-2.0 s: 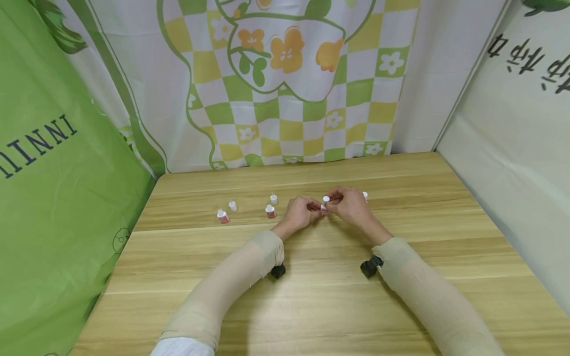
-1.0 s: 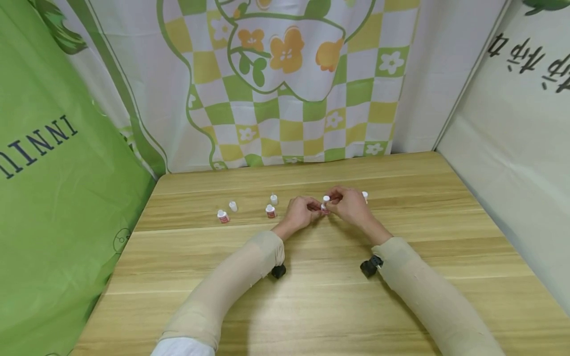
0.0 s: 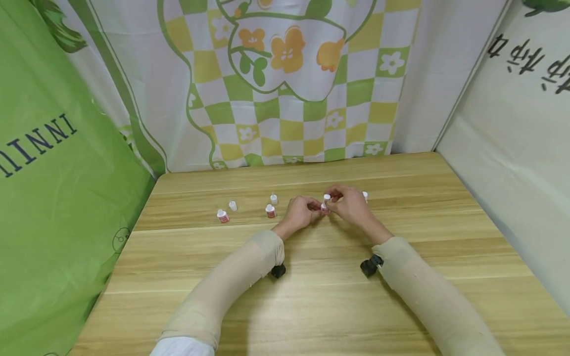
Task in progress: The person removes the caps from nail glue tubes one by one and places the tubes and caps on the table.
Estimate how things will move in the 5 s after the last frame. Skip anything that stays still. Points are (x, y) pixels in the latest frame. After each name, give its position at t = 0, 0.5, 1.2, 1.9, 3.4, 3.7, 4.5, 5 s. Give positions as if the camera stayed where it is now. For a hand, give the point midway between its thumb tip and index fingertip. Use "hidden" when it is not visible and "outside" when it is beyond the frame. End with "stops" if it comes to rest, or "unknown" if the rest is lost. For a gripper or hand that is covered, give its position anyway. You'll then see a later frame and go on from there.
white nail glue brush cap: (327, 198) (328, 195) (333, 187) (334, 183) (329, 181) (327, 181) (324, 183) (323, 186)
right hand: (329, 198) (329, 194) (333, 186) (335, 183) (332, 181) (331, 182) (329, 185) (327, 186)

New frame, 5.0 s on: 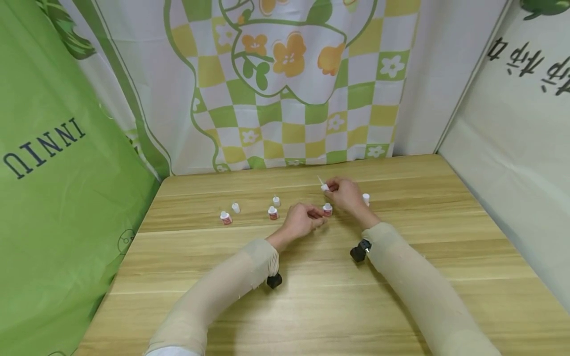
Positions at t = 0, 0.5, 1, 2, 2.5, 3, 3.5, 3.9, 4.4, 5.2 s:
left hand: (330, 217) (330, 219) (330, 219) (332, 217) (332, 217) (335, 216) (337, 217) (341, 217) (343, 217) (348, 215)
right hand: (329, 188) (331, 191) (332, 196) (335, 196) (337, 197) (340, 199) (343, 202) (343, 205) (346, 207) (353, 207)

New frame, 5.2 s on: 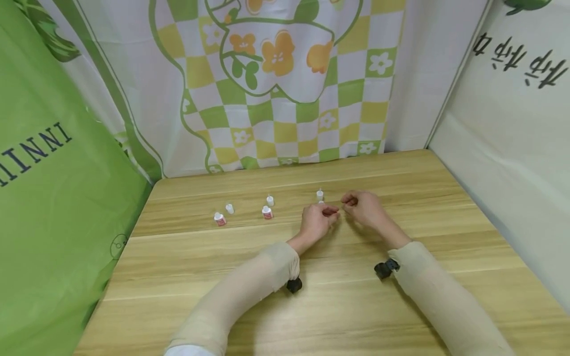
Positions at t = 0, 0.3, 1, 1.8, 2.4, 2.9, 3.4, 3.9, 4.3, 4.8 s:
left hand: (342, 212) (342, 211) (346, 210) (352, 209) (355, 206) (357, 205) stops
right hand: (347, 204) (349, 203) (356, 205) (364, 204) (368, 201) (366, 197) (362, 195) stops

